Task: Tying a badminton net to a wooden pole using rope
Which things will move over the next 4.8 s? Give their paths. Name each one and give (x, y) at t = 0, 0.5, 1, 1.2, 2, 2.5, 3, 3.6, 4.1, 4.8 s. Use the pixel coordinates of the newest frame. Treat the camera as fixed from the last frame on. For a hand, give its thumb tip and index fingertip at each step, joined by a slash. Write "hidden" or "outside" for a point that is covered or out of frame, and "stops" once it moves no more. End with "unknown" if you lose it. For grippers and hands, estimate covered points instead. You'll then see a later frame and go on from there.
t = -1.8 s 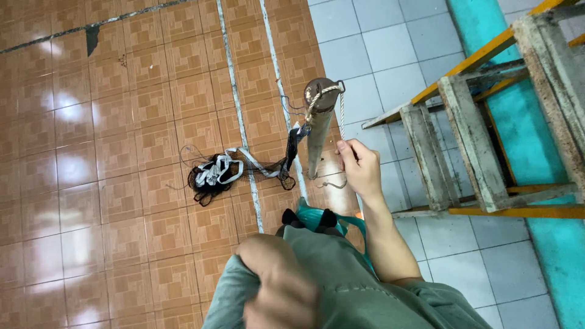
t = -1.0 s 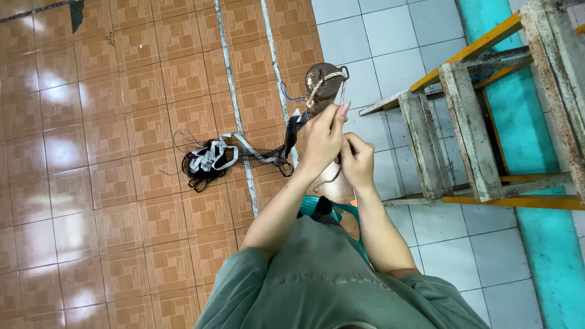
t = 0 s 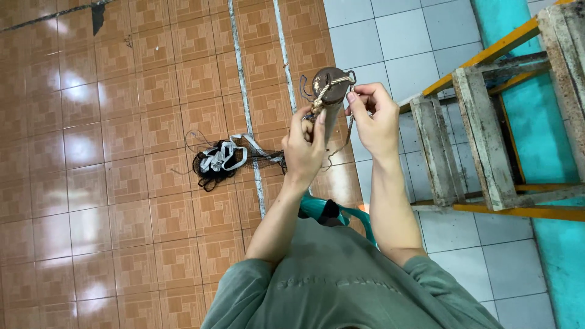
beige twisted rope: (351, 110) (352, 109) (352, 102) (342, 130) (341, 129) (344, 108) (345, 110) (333, 124) (345, 104) (346, 104)
thin blue cord: (304, 88) (286, 102) (291, 92) (296, 96) (304, 101) (297, 95) (300, 98) (284, 83) (302, 71) (324, 82)
black badminton net with white tape: (245, 157) (245, 154) (246, 154) (244, 154) (240, 168) (234, 168) (225, 165) (226, 164) (228, 162) (233, 161)
left hand: (318, 118)/(311, 105) (315, 96)/(315, 89) (318, 101)/(322, 85) (320, 110)/(324, 86) (300, 108)/(303, 100) (295, 105)/(293, 99) (299, 103)/(300, 97) (301, 101)/(286, 92) (310, 104)/(308, 94) (314, 112)/(312, 115)
right hand: (350, 94)/(351, 91) (352, 116)/(355, 107) (360, 91)/(355, 84) (343, 81)/(334, 76) (321, 83)/(310, 81) (331, 72)/(325, 58) unknown

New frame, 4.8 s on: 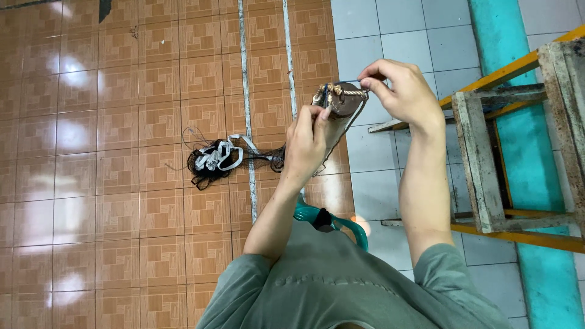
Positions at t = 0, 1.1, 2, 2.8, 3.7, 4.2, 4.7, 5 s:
beige twisted rope: (360, 108) (355, 91) stops
thin blue cord: (340, 84) (334, 110) (360, 119) (339, 121) (343, 123) (352, 136) stops
left hand: (326, 113)/(324, 116) (350, 136)/(354, 134) (343, 134)/(344, 120) (342, 132)/(347, 131) (344, 138)/(349, 138) (344, 143)/(348, 142) stops
right hand: (365, 82)/(363, 76) (354, 151)/(352, 146) (382, 139)/(374, 141) (346, 144)/(348, 141) (357, 127)/(364, 119) (391, 136)/(401, 123) (366, 139)/(358, 136) (361, 144)/(353, 142)

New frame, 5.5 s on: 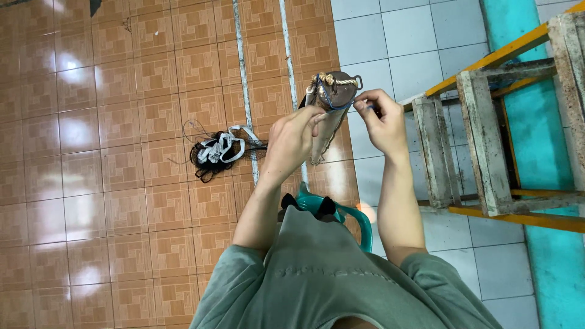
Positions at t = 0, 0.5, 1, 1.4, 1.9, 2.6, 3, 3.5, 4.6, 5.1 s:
left hand: (316, 117)/(327, 116) (325, 126)/(337, 122) (327, 125)/(336, 120) (330, 126)/(335, 122) (320, 121)/(327, 111) (330, 123)/(335, 121) (335, 131)/(338, 125) (311, 132)/(327, 125) (329, 120)/(331, 117) (327, 118)/(335, 120)
right hand: (358, 104)/(356, 102) (326, 137)/(326, 136) (348, 131)/(340, 127) (333, 116)/(333, 113) (352, 111)/(351, 110) (347, 118)/(343, 112) (339, 115)/(339, 113) (349, 129)/(347, 129) (344, 118)/(338, 112) (343, 117)/(345, 114)

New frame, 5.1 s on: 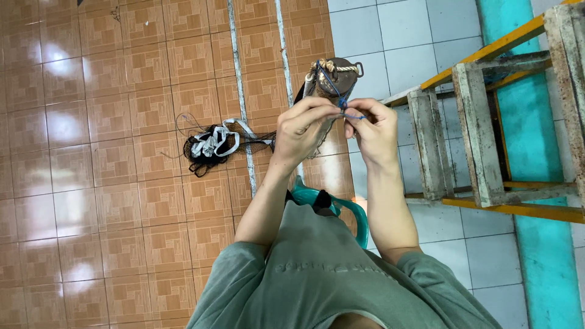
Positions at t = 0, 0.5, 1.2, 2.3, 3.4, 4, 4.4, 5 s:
beige twisted rope: (349, 69) (349, 69) (349, 69) (349, 69) (348, 84) (345, 96) (355, 98) (355, 107)
thin blue cord: (343, 104) (340, 109) (337, 110) (330, 111) (351, 85) stops
left hand: (331, 111)/(339, 113) (335, 113)/(337, 110) (330, 120)/(337, 121) (321, 102)/(323, 102) (307, 100)/(303, 84) (334, 114)/(336, 102) (355, 111)/(353, 107) (355, 116)/(352, 114)
right hand: (346, 111)/(348, 107) (345, 117)/(342, 113) (343, 112)/(344, 112) (348, 116)/(335, 110) (343, 101)/(344, 98) (337, 118)/(328, 119) (349, 120)/(342, 124) (346, 122)/(342, 130)

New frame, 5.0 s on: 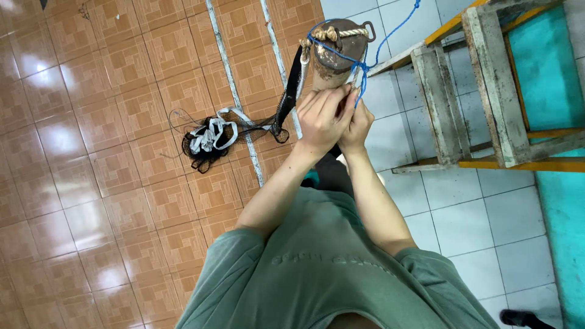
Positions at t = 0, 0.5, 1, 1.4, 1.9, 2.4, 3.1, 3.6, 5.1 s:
beige twisted rope: (353, 80) (339, 75) (344, 46) (352, 58) (343, 80) (331, 90) (335, 119) (333, 112) (325, 103)
left hand: (354, 91)/(350, 89) (338, 89)/(335, 88) (328, 94)/(329, 89) (335, 101)/(338, 98) (331, 121)/(338, 113) (321, 124)/(326, 117) (324, 139)/(325, 127) (324, 129)/(326, 115) (326, 134)/(325, 128)
right hand: (344, 100)/(340, 109) (342, 101)/(332, 109) (350, 75)/(338, 79) (348, 70)/(335, 69) (337, 97)/(327, 86) (328, 104)/(329, 89) (331, 128)/(326, 121) (329, 129)/(328, 124) (320, 119)/(317, 117)

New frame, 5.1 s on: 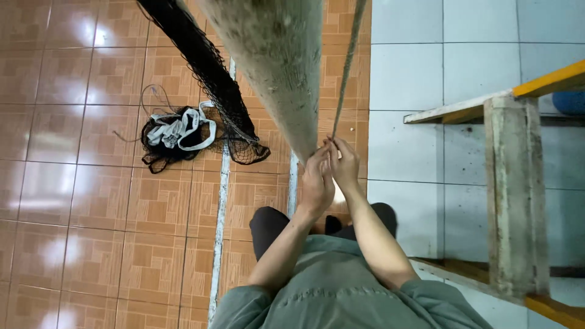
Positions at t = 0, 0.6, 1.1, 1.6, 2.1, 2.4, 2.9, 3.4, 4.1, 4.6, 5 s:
beige twisted rope: (338, 111) (316, 131) (290, 149) (287, 153) (288, 145) (289, 143) (290, 144) (288, 150) (304, 140) (302, 142) (294, 160)
left hand: (327, 161)/(328, 152) (305, 175)/(304, 169) (291, 188)/(291, 183) (288, 179)/(288, 169) (294, 171)/(289, 154) (294, 159)/(289, 140) (292, 160)/(290, 142) (287, 170)/(290, 155) (292, 199)/(296, 193) (288, 197)/(292, 192) (281, 191)/(284, 186)
right hand: (329, 140)/(325, 135) (309, 145)/(305, 140) (290, 156)/(284, 156) (292, 162)/(288, 154) (292, 161)/(289, 153) (292, 158)/(286, 151) (292, 156)/(288, 148) (299, 156)/(295, 149) (297, 139)/(294, 141) (294, 152)/(294, 156) (295, 170)/(294, 166)

